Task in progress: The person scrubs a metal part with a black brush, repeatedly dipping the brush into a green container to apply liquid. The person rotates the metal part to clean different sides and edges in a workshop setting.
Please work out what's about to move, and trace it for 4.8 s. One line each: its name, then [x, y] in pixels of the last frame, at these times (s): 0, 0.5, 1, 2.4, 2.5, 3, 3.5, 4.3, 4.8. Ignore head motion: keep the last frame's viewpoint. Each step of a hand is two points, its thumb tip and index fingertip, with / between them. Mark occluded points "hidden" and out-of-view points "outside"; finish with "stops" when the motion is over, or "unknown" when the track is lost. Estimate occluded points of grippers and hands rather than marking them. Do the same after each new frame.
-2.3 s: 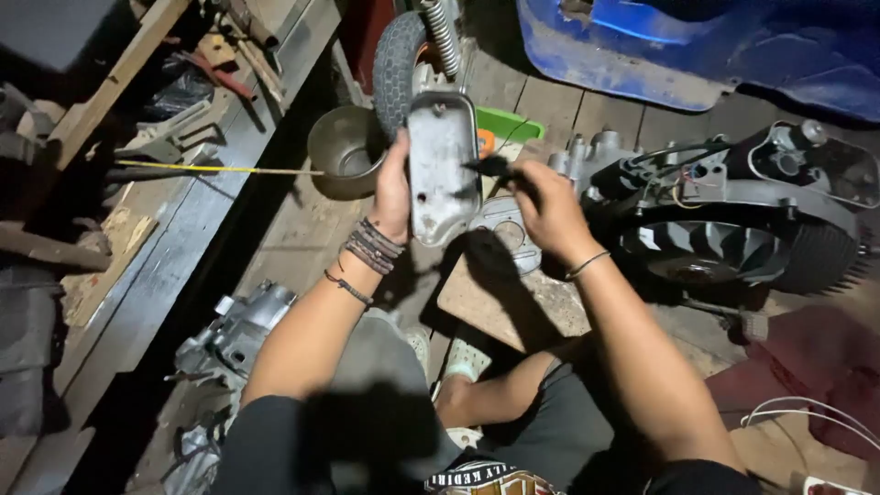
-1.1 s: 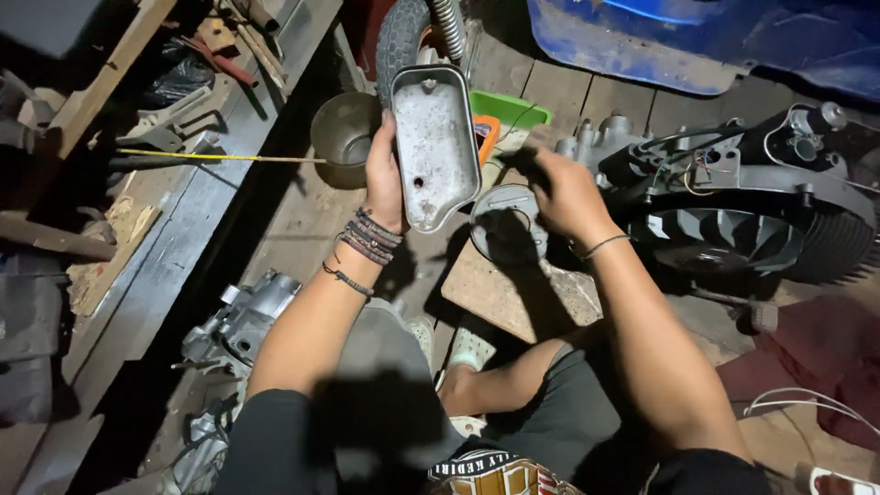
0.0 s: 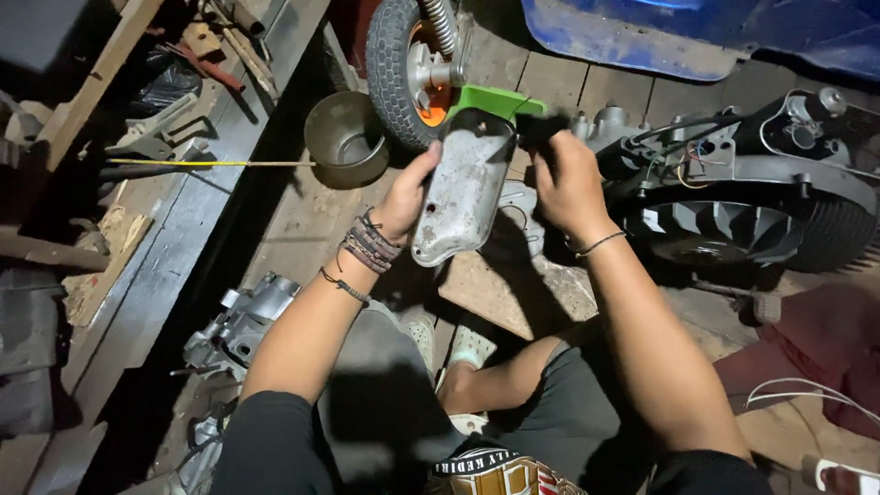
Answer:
gray metal cover: [465, 187] [454, 193] [459, 198] [454, 162] [471, 174] [482, 163] [482, 156] [493, 168] [483, 159]
black brush: [538, 132] [528, 145] [548, 115] [499, 128] [526, 121] [525, 120] [519, 136] [529, 128] [517, 123]
left hand: [433, 140]/[465, 149] [426, 149]/[448, 152] [441, 163]/[457, 156] [457, 142]/[431, 122] [478, 172]/[457, 138] [490, 171]/[470, 133] [498, 153]/[464, 124] [501, 166]/[478, 135] [497, 158]/[479, 129]
right hand: [539, 156]/[535, 150] [534, 167]/[535, 161] [536, 158]/[547, 144] [487, 169]/[496, 183] [511, 150]/[510, 160] [506, 156]/[502, 156] [503, 170]/[500, 172] [511, 161]/[502, 163] [505, 164]/[496, 158]

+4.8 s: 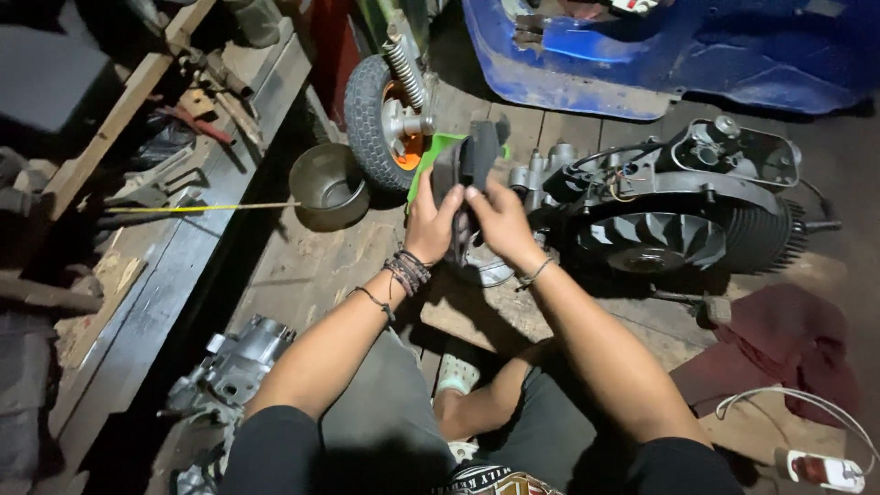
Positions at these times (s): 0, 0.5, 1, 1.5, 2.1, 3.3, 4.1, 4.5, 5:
gray metal cover: [451, 190] [443, 188] [419, 185] [423, 198] [409, 185] [425, 201] [448, 243] [445, 246] [447, 253]
black brush: [480, 159] [476, 169] [452, 162] [459, 164] [451, 169] [435, 203] [434, 188] [439, 200] [433, 206]
left hand: [462, 188]/[447, 164] [452, 184]/[428, 161] [414, 184]/[409, 157] [416, 208]/[385, 172] [399, 191]/[378, 152] [402, 199]/[408, 177] [425, 209]/[438, 199] [414, 218]/[432, 216] [422, 217]/[441, 215]
right hand: [471, 195]/[463, 190] [476, 195]/[474, 212] [458, 193]/[453, 201] [451, 196]/[440, 200] [451, 198]/[445, 208] [441, 234]/[443, 236] [463, 207]/[469, 208] [474, 217]/[476, 208] [459, 212]/[472, 218]

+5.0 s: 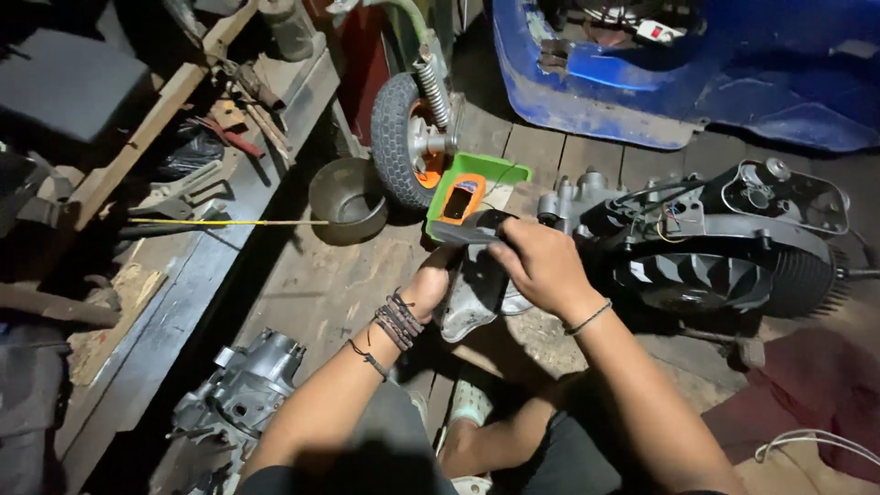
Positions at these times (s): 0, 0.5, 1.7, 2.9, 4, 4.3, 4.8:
gray metal cover: [474, 279] [458, 256] [448, 222] [431, 227] [431, 239] [431, 239] [428, 227]
black brush: [467, 235] [445, 188] [509, 183] [465, 200] [464, 208] [457, 230] [451, 246]
left hand: [451, 241]/[469, 239] [439, 217]/[451, 205] [434, 226]/[432, 195] [408, 196]/[434, 183] [408, 198]/[424, 197] [416, 199]/[425, 195] [407, 196]/[411, 186]
right hand: [495, 242]/[507, 248] [480, 208]/[484, 228] [509, 200]/[493, 215] [485, 222]/[498, 240] [496, 222]/[496, 200] [496, 227]/[491, 221] [487, 244]/[481, 236]

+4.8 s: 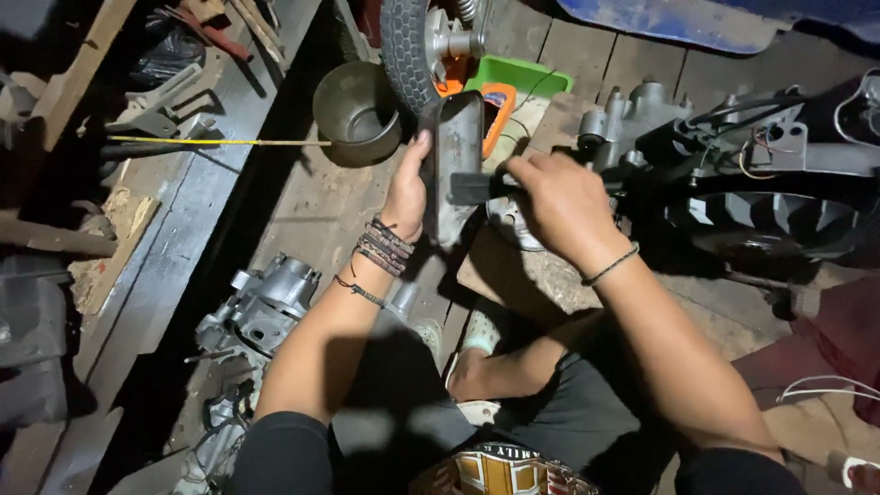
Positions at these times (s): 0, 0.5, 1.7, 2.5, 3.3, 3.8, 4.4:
gray metal cover: [454, 165] [425, 142] [426, 136] [392, 130] [477, 154] [470, 150] [481, 154]
black brush: [480, 187] [470, 170] [463, 201] [533, 182] [578, 117] [552, 117] [509, 173]
left hand: [430, 127]/[434, 115] [383, 151]/[378, 118] [404, 162]/[398, 88] [344, 141]/[331, 114] [353, 119]/[450, 129] [420, 153]/[446, 141] [460, 168]/[460, 139]
right hand: [522, 186]/[516, 176] [513, 179]/[502, 163] [498, 226]/[490, 206] [539, 200]/[543, 188] [551, 128]/[577, 130] [563, 135]/[590, 108] [545, 195]/[531, 170]

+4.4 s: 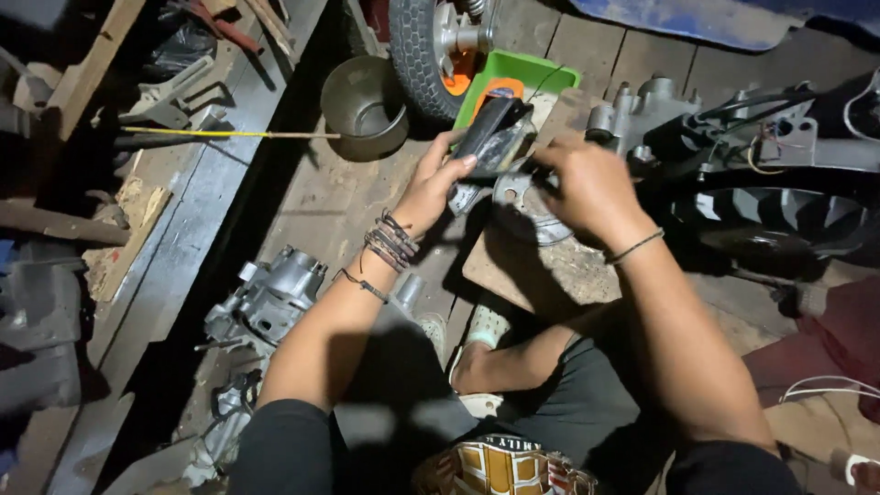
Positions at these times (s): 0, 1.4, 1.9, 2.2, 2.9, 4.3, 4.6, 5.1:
gray metal cover: [488, 148] [452, 112] [472, 158] [475, 173] [468, 165] [476, 111] [479, 113] [476, 106]
black brush: [516, 168] [497, 154] [494, 157] [507, 147] [499, 153] [531, 149] [501, 163] [585, 65]
left hand: [467, 162]/[468, 133] [421, 122]/[423, 98] [420, 117]/[463, 133] [443, 132]/[461, 149] [435, 138]/[438, 127] [466, 159]/[437, 88] [462, 164]/[448, 93] [474, 154]/[435, 94]
right hand: [551, 190]/[538, 164] [530, 181]/[518, 157] [541, 173]/[539, 158] [542, 132]/[536, 137] [531, 137]/[527, 142] [550, 171]/[538, 140] [530, 189]/[516, 160] [594, 110]/[591, 101]

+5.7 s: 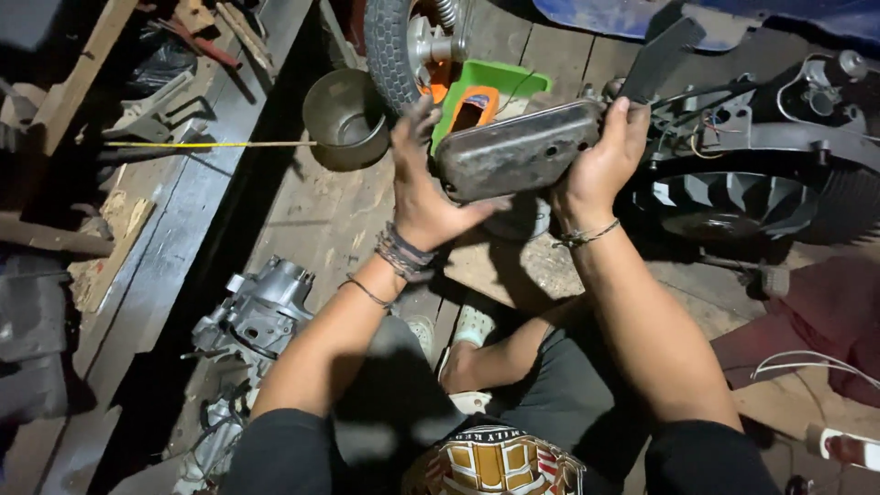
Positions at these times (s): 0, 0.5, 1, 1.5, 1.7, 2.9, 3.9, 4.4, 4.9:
gray metal cover: [518, 150] [452, 134] [455, 157] [457, 162] [451, 165] [428, 131] [440, 164] [438, 159] [418, 103]
black brush: [656, 62] [528, 112] [465, 170] [489, 162] [480, 162] [454, 148] [449, 178] [482, 142] [461, 140]
left hand: [515, 197]/[428, 104] [449, 171]/[438, 147] [443, 188]/[437, 163] [444, 192]/[434, 161] [440, 193]/[431, 164] [368, 121]/[382, 128] [396, 130]/[418, 135] [402, 136]/[426, 140] [415, 137]/[429, 124]
right hand: [628, 103]/[621, 89] [557, 136]/[549, 104] [514, 169]/[493, 148] [522, 176]/[510, 145] [512, 174]/[491, 143] [491, 186]/[495, 178] [505, 191]/[485, 174] [519, 181]/[520, 159] [512, 181]/[473, 145]

